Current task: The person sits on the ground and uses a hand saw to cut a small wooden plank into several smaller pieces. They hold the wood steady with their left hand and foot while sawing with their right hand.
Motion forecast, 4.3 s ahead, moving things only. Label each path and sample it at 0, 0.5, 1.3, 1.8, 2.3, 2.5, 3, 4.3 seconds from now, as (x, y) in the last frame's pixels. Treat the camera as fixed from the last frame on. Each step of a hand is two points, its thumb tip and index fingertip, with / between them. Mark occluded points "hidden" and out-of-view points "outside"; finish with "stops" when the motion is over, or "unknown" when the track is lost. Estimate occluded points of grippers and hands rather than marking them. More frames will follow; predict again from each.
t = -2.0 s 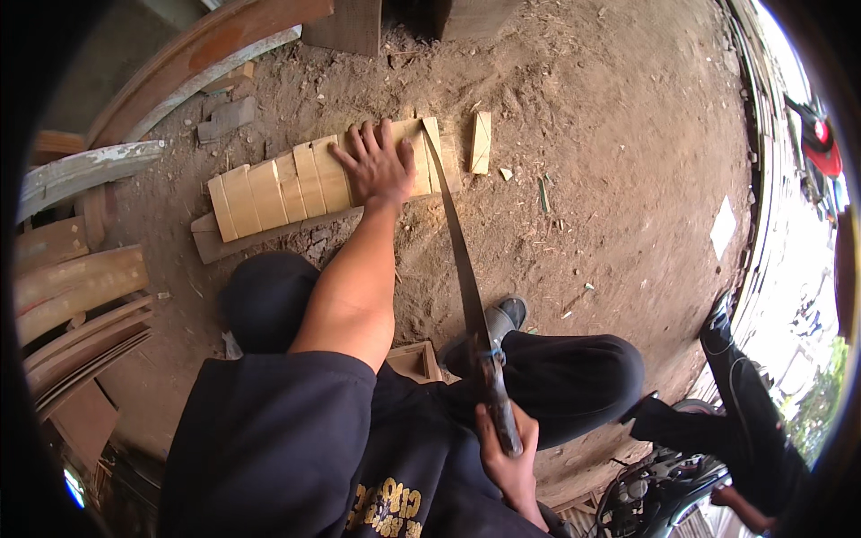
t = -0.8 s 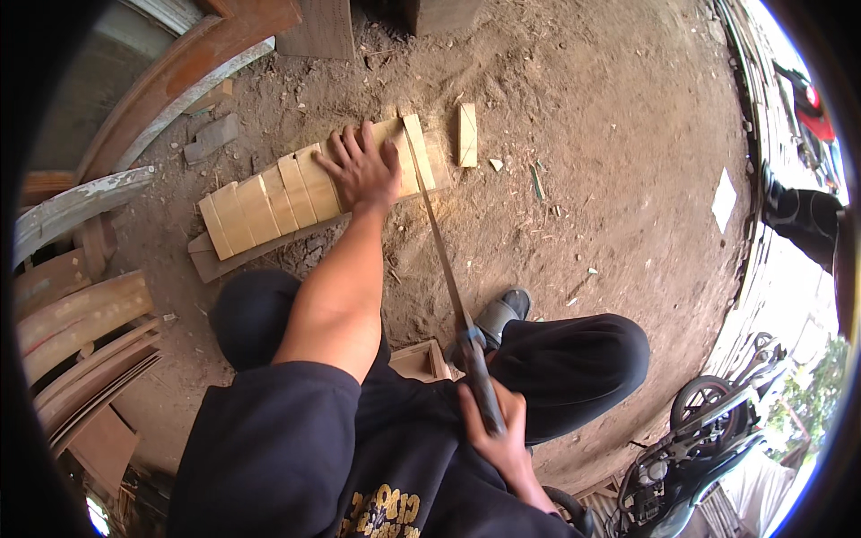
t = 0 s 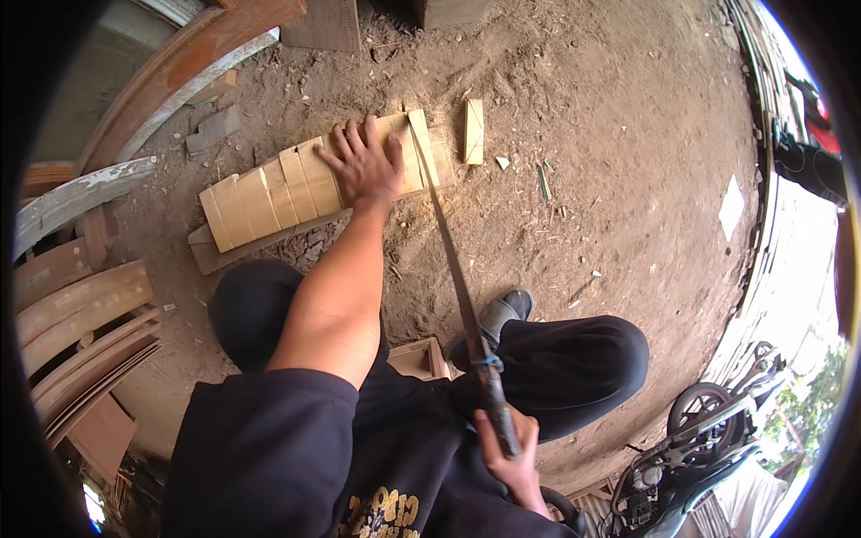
hand saw with dark handle: (468, 316) (458, 341) (462, 291) (438, 236) (434, 226) (459, 270) (436, 218) (446, 261)
right hand: (474, 403)/(479, 409) (461, 419)/(470, 429) (466, 373)/(469, 381) (449, 341)/(454, 349) (443, 318)/(450, 329) (471, 353)/(472, 361) (445, 311)/(450, 324) (454, 339)/(459, 350)

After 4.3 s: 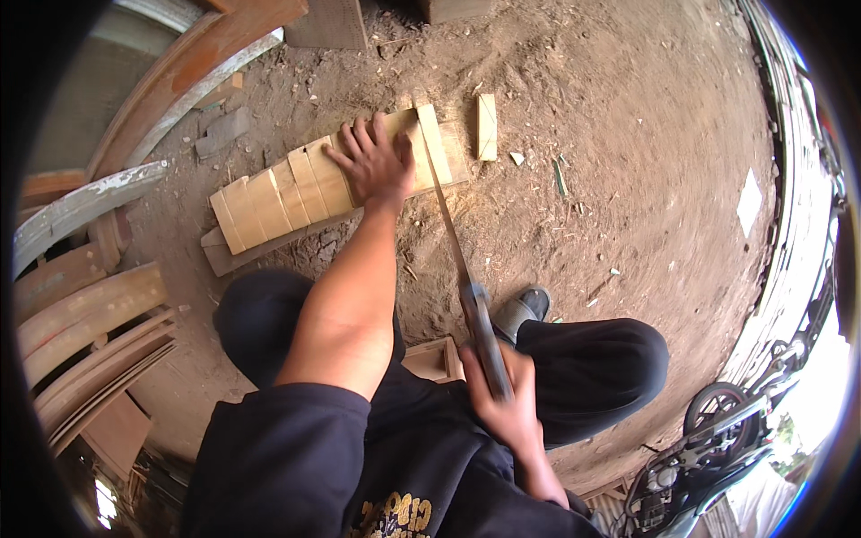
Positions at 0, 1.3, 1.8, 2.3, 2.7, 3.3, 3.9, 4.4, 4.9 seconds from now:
hand saw with dark handle: (460, 262) (475, 282) (453, 202) (443, 191) (449, 194) (468, 255) (453, 232) (480, 294) (458, 239)
right hand: (467, 343)/(473, 354) (484, 370)/(485, 379) (462, 297)/(466, 313) (451, 279)/(458, 294) (461, 284)/(467, 301) (478, 343)/(479, 356) (466, 338)/(471, 350) (489, 392)/(490, 401) (480, 349)/(482, 364)

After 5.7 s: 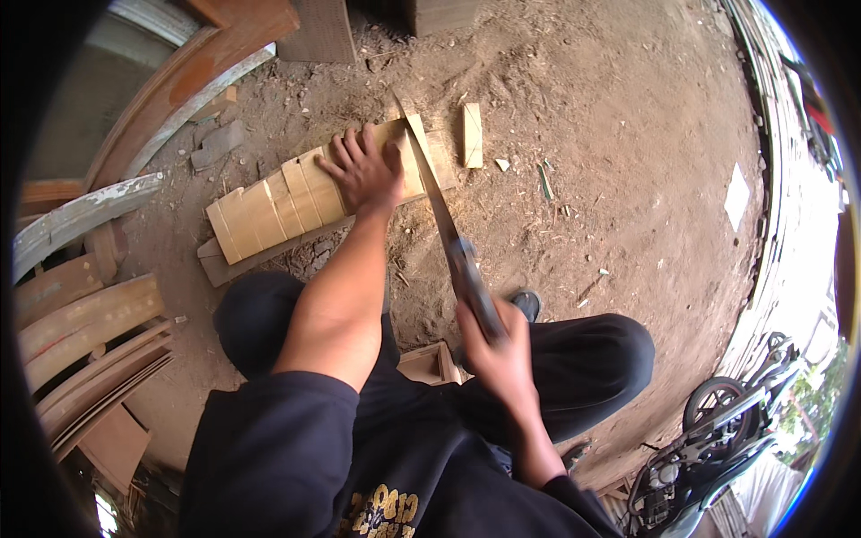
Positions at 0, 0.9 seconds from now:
right hand: (466, 327)/(469, 339) (449, 333)/(455, 344)

